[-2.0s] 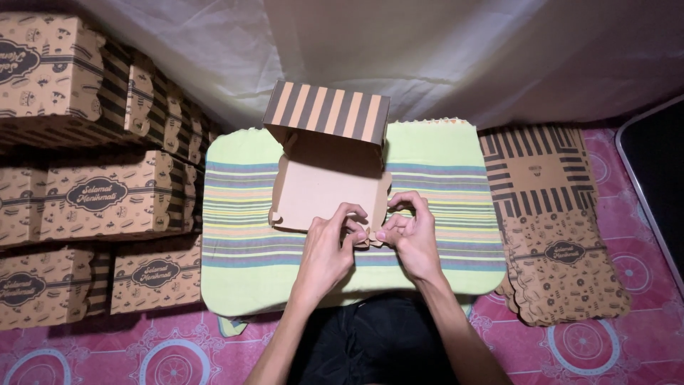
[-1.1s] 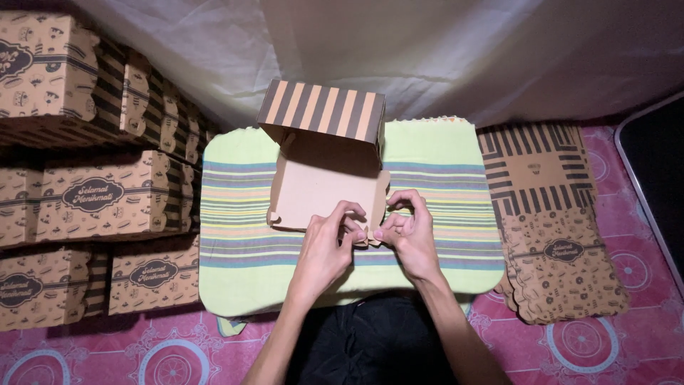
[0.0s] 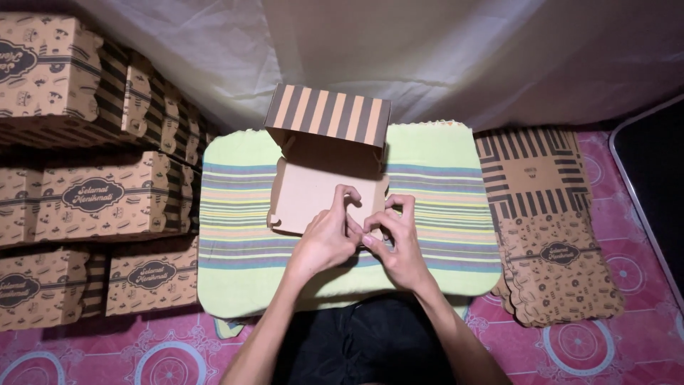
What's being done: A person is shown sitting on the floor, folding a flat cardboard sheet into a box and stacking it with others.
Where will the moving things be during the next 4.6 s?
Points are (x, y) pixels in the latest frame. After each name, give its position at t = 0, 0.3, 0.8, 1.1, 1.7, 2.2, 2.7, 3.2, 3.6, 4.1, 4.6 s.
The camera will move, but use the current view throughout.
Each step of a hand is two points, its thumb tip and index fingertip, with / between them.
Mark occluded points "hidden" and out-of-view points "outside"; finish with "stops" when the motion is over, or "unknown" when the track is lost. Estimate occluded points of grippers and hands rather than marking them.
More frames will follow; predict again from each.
printed brown cardboard box: (328, 167) (328, 167) (332, 166) (331, 167) (335, 168) (337, 166) (337, 163) stops
left hand: (352, 238)/(357, 204) (356, 240)/(367, 219) (356, 240)/(362, 227) (353, 236)/(361, 222) (285, 223)/(284, 186) (294, 231)/(297, 195) (291, 208)/(284, 179) (296, 233)/(293, 178) (295, 233)/(294, 176) (296, 233)/(297, 182) (298, 232)/(298, 189)
right hand: (358, 236)/(365, 233) (365, 239)/(370, 234) (376, 239)/(371, 237) (369, 239)/(368, 243) (381, 221)/(377, 233) (393, 215)/(376, 210) (389, 215)/(390, 184) (392, 213)/(392, 185) (395, 212)/(394, 184) (393, 212)/(394, 185) (388, 216)/(394, 185)

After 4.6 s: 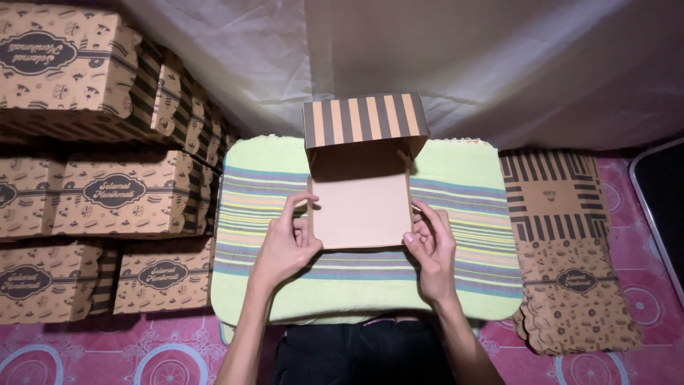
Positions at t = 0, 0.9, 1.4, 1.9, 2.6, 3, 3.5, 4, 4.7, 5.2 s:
printed brown cardboard box: (362, 174) (347, 182) (347, 180) (335, 196) (325, 206) (327, 203) (328, 196) (332, 193) (337, 192) (338, 191)
left hand: (314, 243)/(318, 200) (300, 221)/(264, 166) (321, 233)/(283, 167) (327, 232)/(291, 173) (327, 233)/(283, 167) (328, 234)/(283, 167) (319, 224)/(281, 171) (320, 222)/(272, 174) (298, 208)/(265, 180) (303, 207)/(289, 177)
right hand: (407, 234)/(413, 203) (355, 88)/(357, 67) (357, 131)/(353, 70) (328, 180)/(305, 109) (296, 191)/(281, 120) (308, 192)/(290, 122) (296, 212)/(267, 153) (297, 229)/(289, 181) (311, 229)/(292, 185) (309, 222)/(289, 180)

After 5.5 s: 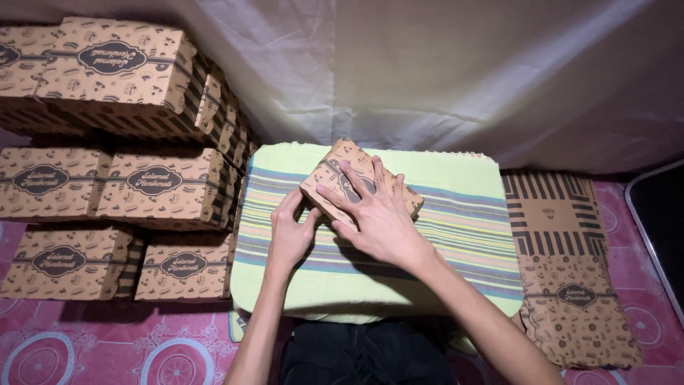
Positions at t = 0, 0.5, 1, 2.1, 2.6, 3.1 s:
left hand: (324, 209)/(316, 185) (308, 219)/(326, 182) (305, 219)/(328, 183) (303, 218)/(326, 181) (308, 210)/(328, 181) (355, 214)/(338, 182)
right hand: (337, 226)/(319, 190) (368, 192)/(367, 169) (364, 177)/(370, 168) (347, 172)/(339, 151) (381, 185)/(360, 156) (395, 178)/(364, 153)

